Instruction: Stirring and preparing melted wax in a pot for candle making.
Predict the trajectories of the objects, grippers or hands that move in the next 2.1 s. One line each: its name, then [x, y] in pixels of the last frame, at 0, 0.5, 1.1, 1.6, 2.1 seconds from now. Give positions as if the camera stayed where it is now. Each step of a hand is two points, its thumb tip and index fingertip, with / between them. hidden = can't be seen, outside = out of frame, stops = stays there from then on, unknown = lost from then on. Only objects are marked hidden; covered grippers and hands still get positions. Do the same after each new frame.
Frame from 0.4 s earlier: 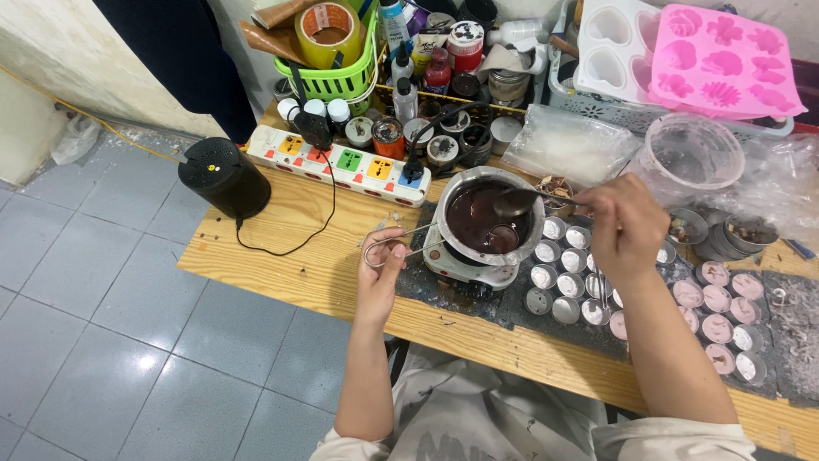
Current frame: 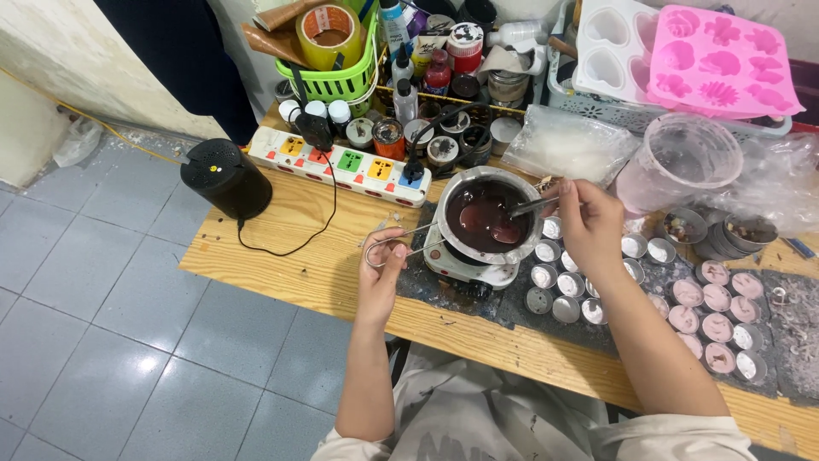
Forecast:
metal spoon: [534, 205] [530, 203] [532, 193] [508, 222] [522, 221]
right hand: [562, 186]/[548, 195] [583, 172]/[560, 186] [572, 186]/[562, 188] [544, 216]/[534, 216] [530, 218]/[530, 209]

